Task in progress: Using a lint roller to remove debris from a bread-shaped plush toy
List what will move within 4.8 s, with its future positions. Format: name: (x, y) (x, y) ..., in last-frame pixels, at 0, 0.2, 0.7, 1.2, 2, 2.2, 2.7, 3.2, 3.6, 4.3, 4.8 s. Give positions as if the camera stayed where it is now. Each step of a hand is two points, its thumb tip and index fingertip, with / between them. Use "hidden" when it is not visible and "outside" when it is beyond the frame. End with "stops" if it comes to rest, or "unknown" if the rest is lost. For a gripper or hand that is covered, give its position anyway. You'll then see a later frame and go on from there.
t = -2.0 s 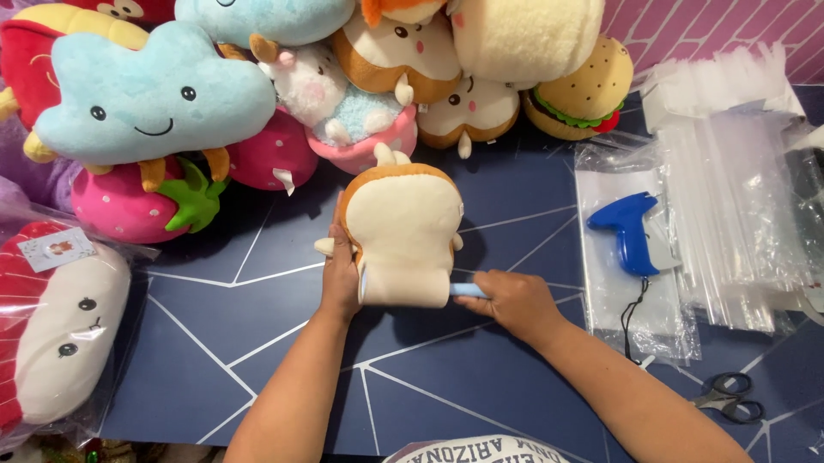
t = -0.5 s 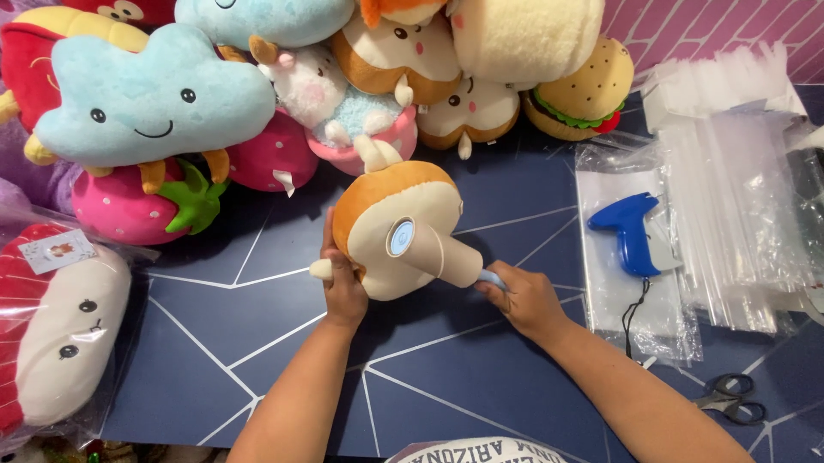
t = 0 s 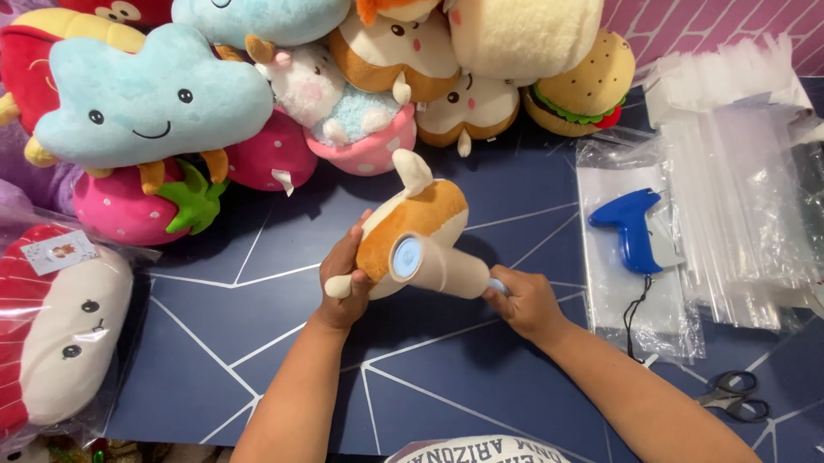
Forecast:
bread-shaped plush toy: (406, 231) (410, 240) (410, 243) (418, 236) (420, 236) (410, 238) (407, 236) (415, 240) (411, 240) (411, 241) (404, 250)
lint roller with blue handle: (445, 269) (480, 211) (466, 236) (413, 298) (429, 264) (453, 229) (468, 203) (483, 195) (472, 207) (486, 198) (471, 205)
left hand: (356, 281)/(357, 222) (365, 285)/(368, 230) (369, 288)/(372, 232) (374, 278)/(369, 230) (373, 278)/(374, 226) (357, 272)/(360, 225) (352, 266)/(357, 222) (359, 273)/(366, 230) (355, 271)/(363, 230) (352, 288)/(357, 245) (322, 276)/(361, 221)
right hand: (483, 286)/(494, 295) (504, 251)/(508, 275) (497, 274)/(521, 287) (464, 310)/(503, 306) (477, 294)/(508, 293) (489, 266)/(503, 280) (496, 252)/(510, 289) (511, 242)/(516, 287) (503, 249)/(510, 290) (509, 246)/(509, 287) (504, 244)/(514, 284)

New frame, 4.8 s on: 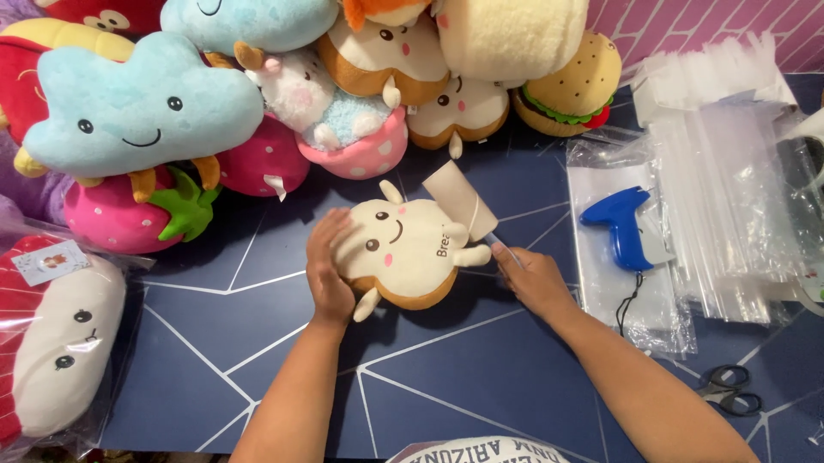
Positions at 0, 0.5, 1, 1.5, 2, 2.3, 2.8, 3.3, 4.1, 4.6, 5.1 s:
bread-shaped plush toy: (397, 252) (394, 255) (390, 226) (394, 228) (391, 225) (392, 221) (391, 220) (394, 218) (403, 228) stops
lint roller with blue handle: (463, 206) (460, 206) (469, 202) (456, 206) (452, 211) (415, 260) (425, 241) (430, 238) (452, 216) (434, 231) (425, 237)
left hand: (315, 280)/(353, 224) (370, 238)/(331, 207) (366, 235)/(333, 216) (374, 239)/(338, 213) (365, 235)/(342, 223) (346, 221)/(342, 223) (342, 222)/(343, 226) (354, 230)/(338, 224) (383, 258)/(350, 224) (357, 250)/(347, 217) (343, 234)/(340, 214)
right hand: (496, 244)/(508, 283) (494, 244)/(507, 280) (498, 250)/(498, 245) (486, 258)/(497, 256) (483, 260)/(496, 267) (460, 290)/(473, 286) (465, 285)/(482, 286) (469, 282)/(487, 283) (478, 272)/(498, 273) (464, 282)/(482, 279) (460, 286)/(477, 279)

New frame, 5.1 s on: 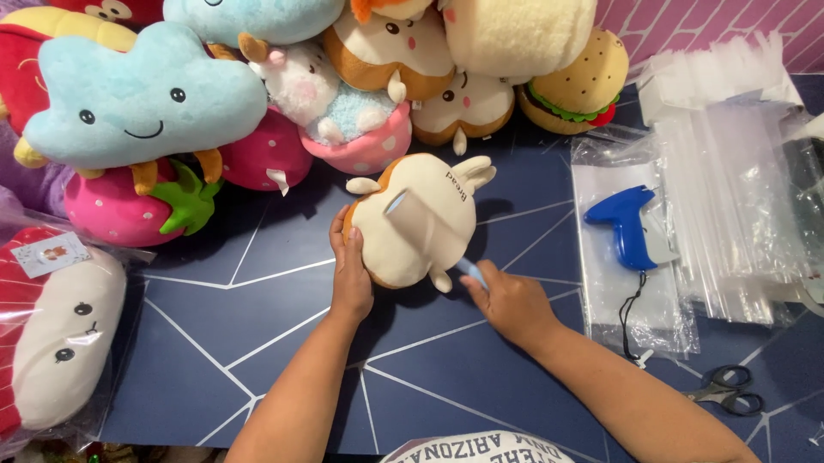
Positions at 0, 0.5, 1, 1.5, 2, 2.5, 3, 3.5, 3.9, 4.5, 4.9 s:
bread-shaped plush toy: (409, 220) (406, 219) (403, 217) (402, 218) (402, 217) (402, 215) (411, 216) (418, 221) (425, 218) (427, 217) (420, 216)
lint roller with blue handle: (430, 234) (427, 242) (446, 223) (476, 203) (475, 210) (456, 221) (448, 226) (447, 227) (419, 262) (418, 262) (422, 256)
left hand: (349, 230)/(345, 210) (339, 225)/(341, 210) (337, 225)/(341, 208) (335, 224)/(342, 209) (335, 223)/(343, 208) (338, 225)/(345, 208) (362, 240)/(360, 212) (377, 249)/(376, 221) (426, 282)/(370, 208) (421, 281)/(371, 206) (377, 250)/(361, 208)
right hand: (465, 284)/(482, 277) (463, 288)/(480, 282) (478, 275)/(497, 273) (496, 258)/(513, 270) (493, 266)/(509, 276) (484, 272)/(503, 279) (480, 276)/(499, 275) (482, 275)/(502, 274) (464, 299)/(479, 289) (467, 294)/(481, 284) (468, 290)/(483, 281)

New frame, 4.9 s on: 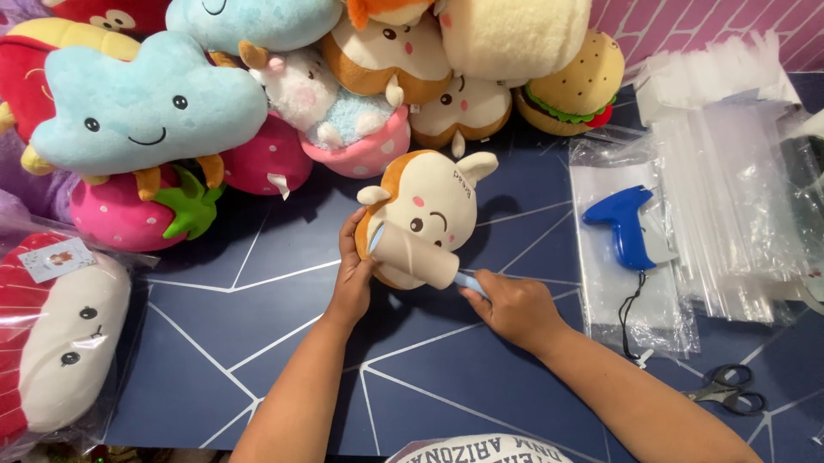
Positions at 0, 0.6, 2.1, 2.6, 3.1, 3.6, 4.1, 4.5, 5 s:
bread-shaped plush toy: (417, 219) (403, 214) (397, 218) (398, 218) (407, 222) (412, 227) (419, 224) stops
lint roller with blue handle: (420, 258) (441, 226) (473, 206) (453, 220) (442, 231) (441, 234) (417, 267) (424, 256) (418, 261)
left hand: (375, 252)/(359, 211) (359, 243)/(347, 209) (350, 226)/(342, 210) (357, 227)/(345, 209) (375, 241)/(354, 212) (397, 261)/(361, 216) (409, 281)/(359, 208) (411, 284)/(364, 211) (372, 249)/(359, 209)
right hand: (465, 292)/(481, 283) (477, 273)/(494, 273) (491, 260)/(509, 271) (481, 272)/(500, 275) (477, 278)/(495, 279) (480, 276)/(498, 274) (464, 299)/(476, 286) stops

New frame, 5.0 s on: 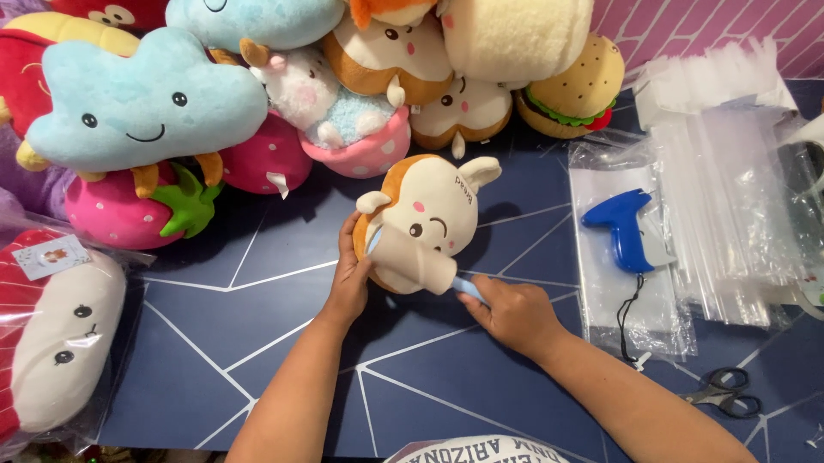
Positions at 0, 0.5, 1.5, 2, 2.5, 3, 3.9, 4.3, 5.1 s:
bread-shaped plush toy: (417, 221) (406, 218) (400, 220) (399, 220) (402, 222) (406, 230) (409, 231) (407, 230) (413, 230)
lint roller with blue handle: (418, 262) (405, 281) (424, 257) (435, 240) (442, 232) (472, 206) (482, 195) (473, 202) (499, 194)
left hand: (372, 250)/(359, 210) (359, 235)/(348, 205) (343, 234)/(344, 210) (344, 235)/(346, 213) (350, 242)/(353, 216) (366, 251)/(375, 228) (365, 251)/(373, 228) (404, 270)/(360, 219) (418, 280)/(372, 227)
right hand: (464, 298)/(477, 285) (456, 307)/(470, 295) (464, 296)/(480, 290) (472, 285)/(490, 284) (477, 279)/(495, 282) (494, 260)/(510, 271) (499, 249)/(513, 263) (493, 255)/(512, 268) (511, 249)/(516, 265)

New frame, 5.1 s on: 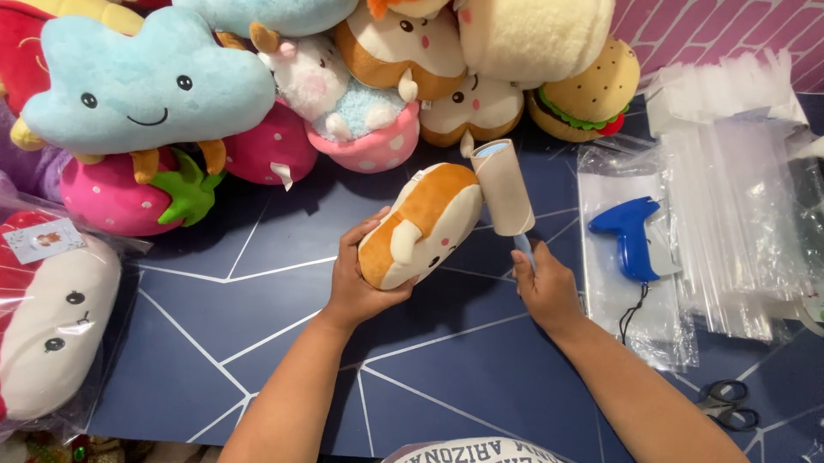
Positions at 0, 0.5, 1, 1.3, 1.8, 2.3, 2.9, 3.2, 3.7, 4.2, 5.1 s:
lint roller with blue handle: (506, 194) (504, 186) (504, 197) (491, 211) (458, 246) (460, 245) (481, 222) (482, 220) (478, 225) (478, 223) (500, 199)
left hand: (422, 279)/(377, 223) (418, 279)/(383, 221) (416, 276)/(383, 222) (415, 275)/(384, 226) (418, 276)/(393, 228) (417, 277)/(398, 229) (419, 277)/(401, 233) stops
right hand: (517, 251)/(520, 267) (525, 243)/(527, 261) (522, 248)/(519, 267) (519, 259)/(520, 272) (490, 283)/(499, 275) (492, 281)/(500, 276) (507, 268)/(512, 270) (508, 266)/(512, 268) (502, 270)/(509, 271) (502, 270)/(507, 268) (516, 254)/(515, 259)

